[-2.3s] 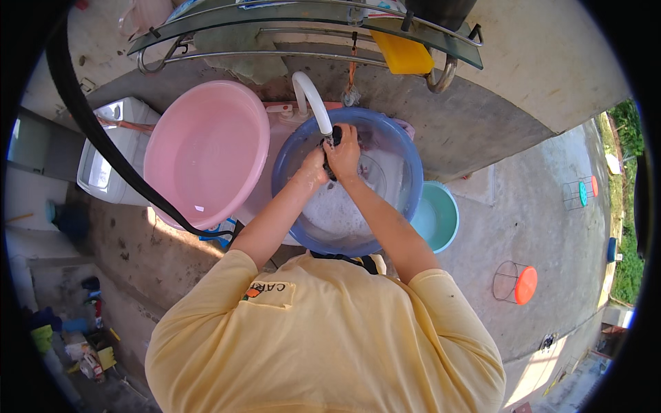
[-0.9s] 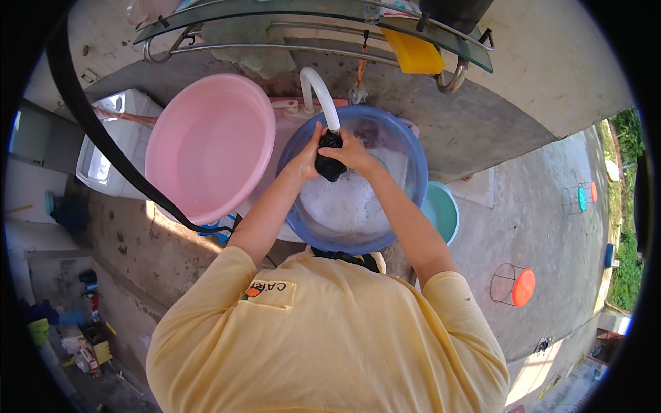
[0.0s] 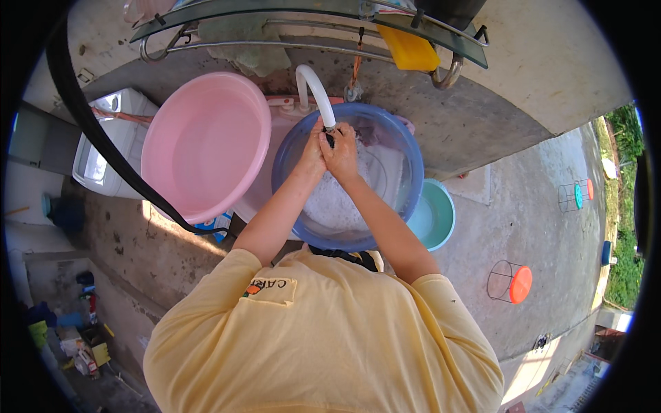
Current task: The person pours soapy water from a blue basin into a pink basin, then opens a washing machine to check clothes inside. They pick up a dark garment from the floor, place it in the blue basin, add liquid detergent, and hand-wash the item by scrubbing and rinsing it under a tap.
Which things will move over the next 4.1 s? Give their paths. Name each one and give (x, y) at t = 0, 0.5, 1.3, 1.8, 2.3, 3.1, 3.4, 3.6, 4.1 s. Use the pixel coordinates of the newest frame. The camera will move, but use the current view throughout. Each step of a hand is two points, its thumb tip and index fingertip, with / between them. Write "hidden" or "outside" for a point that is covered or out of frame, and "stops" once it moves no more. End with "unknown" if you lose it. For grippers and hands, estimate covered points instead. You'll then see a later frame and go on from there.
black garment: (329, 139) (323, 147) (304, 164) (301, 171) (305, 173) (307, 163) (304, 164) (306, 164) (310, 160)
translucent blue basin: (348, 178) (348, 178) (359, 165) (349, 165) (360, 185) (365, 150) (366, 157) (342, 168) (360, 165)
left hand: (316, 122)/(330, 123) (308, 123)/(314, 126) (284, 135)/(286, 141) (286, 141)/(289, 146) (287, 142)/(290, 148) (295, 123)/(301, 133) (291, 130)/(298, 139) (290, 130)/(301, 137) (289, 127)/(302, 134)
right hand: (319, 136)/(328, 134) (343, 126)/(349, 121) (369, 102)/(359, 81) (335, 104)/(338, 82) (423, 152)/(420, 129) (431, 134)/(438, 121) (417, 128)/(414, 94) (371, 117)/(354, 78) (406, 117)/(393, 81)

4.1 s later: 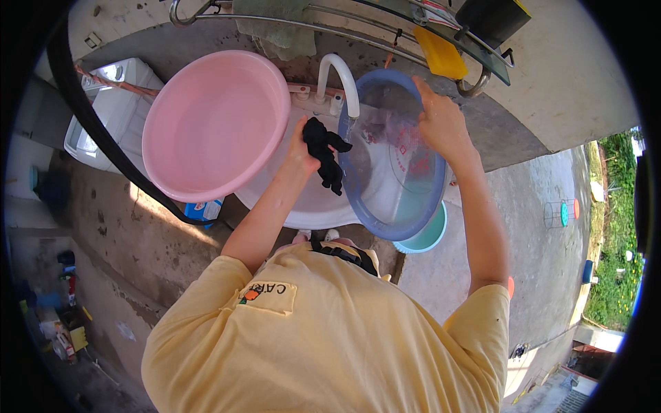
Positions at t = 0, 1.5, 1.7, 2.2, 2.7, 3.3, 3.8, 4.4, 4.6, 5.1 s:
black garment: (324, 150) (338, 153) (341, 138) (317, 135) (324, 164) (334, 136) (327, 135) (338, 134) (345, 149) (340, 138)
translucent blue basin: (393, 155) (351, 174) stops
left hand: (307, 114)/(318, 123) (320, 140)/(324, 134) (315, 140)/(314, 142) (315, 139)/(325, 139) (318, 173)/(324, 166) (317, 123)/(346, 127) (337, 127)/(346, 133) (334, 122)/(342, 130) (350, 122)/(354, 131) (331, 144)/(336, 133)
right hand: (427, 118)/(418, 83) (359, 151)/(355, 137) (362, 126)/(361, 115) (316, 160)/(319, 148) (333, 136)/(332, 132) (331, 142)/(337, 131) (341, 136)/(346, 140) (346, 127)/(346, 133) (361, 124)/(354, 131) (350, 127)/(352, 121)

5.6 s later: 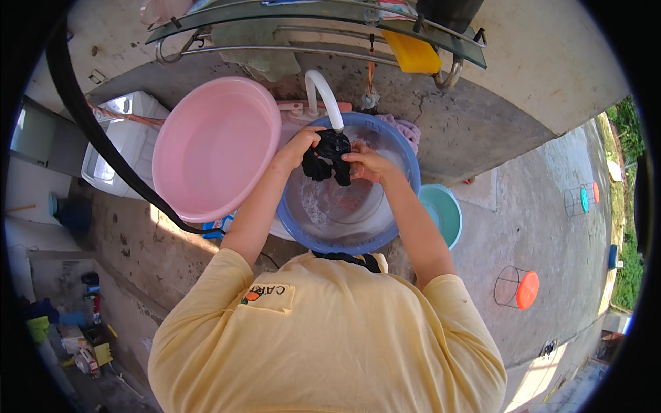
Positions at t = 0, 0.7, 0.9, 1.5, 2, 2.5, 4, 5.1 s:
black garment: (328, 155) (333, 161) (337, 145) (340, 140) (325, 144) (329, 170) (337, 153) (334, 137)
left hand: (320, 144)/(331, 134) (328, 150)/(336, 144) (326, 142)/(324, 128) (325, 136)/(337, 141) (328, 133)/(339, 139) (336, 128)/(344, 138) (329, 133)/(341, 138) (316, 131)/(340, 137)
right hand: (343, 154)/(343, 145) (345, 139)/(340, 140) (348, 128)/(349, 124) (329, 146)/(332, 156) (332, 133)/(333, 145) (336, 142)/(336, 137) (338, 140)/(349, 135) (332, 137)/(341, 129)

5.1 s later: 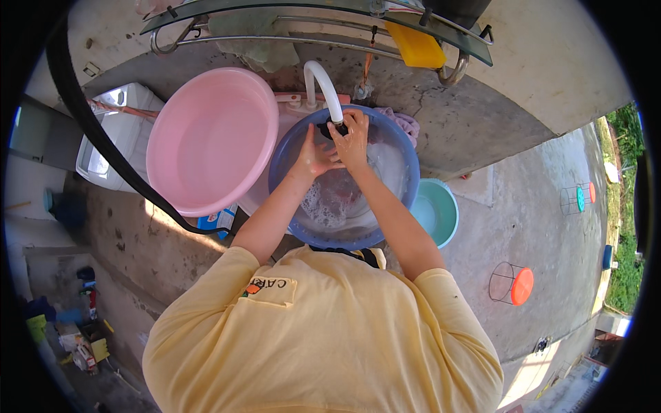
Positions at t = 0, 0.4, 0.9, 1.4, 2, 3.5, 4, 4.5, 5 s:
black garment: (333, 130) (337, 152) (329, 137) (337, 152) (320, 146) (303, 156) (312, 158) (321, 149) (333, 151)
translucent blue basin: (345, 179) (345, 179) (345, 179) (345, 179) (345, 179) (364, 160) (364, 162) (360, 171) (333, 184)
left hand: (314, 124)/(338, 131) (329, 125)/(338, 131) (318, 127)/(340, 130) (328, 132)/(344, 134) (320, 123)/(337, 126) (296, 134)/(308, 130) (307, 141)/(310, 137) (310, 127)/(324, 126) (325, 145)/(332, 141)
right hand: (330, 130)/(340, 123) (340, 137)/(346, 137) (333, 127)/(340, 121) (342, 130)/(347, 127) (315, 145)/(323, 140) (361, 101)/(354, 86) (346, 96)/(341, 83) (407, 119)/(399, 96) (369, 153)/(378, 125)

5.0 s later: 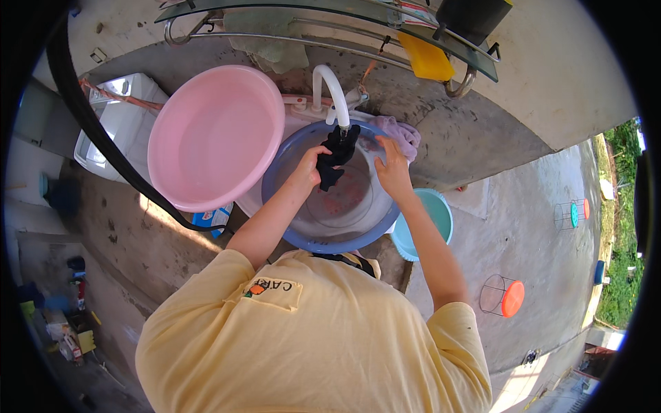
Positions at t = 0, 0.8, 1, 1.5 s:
black garment: (336, 155) (333, 159) (330, 159) (320, 156)
left hand: (329, 149)/(335, 145) (336, 156)/(338, 148) (313, 138)/(320, 135) (319, 132)/(324, 131)
right hand: (372, 159)/(383, 132) (352, 123)/(344, 126) (361, 143)/(358, 137) (360, 150)/(355, 136)

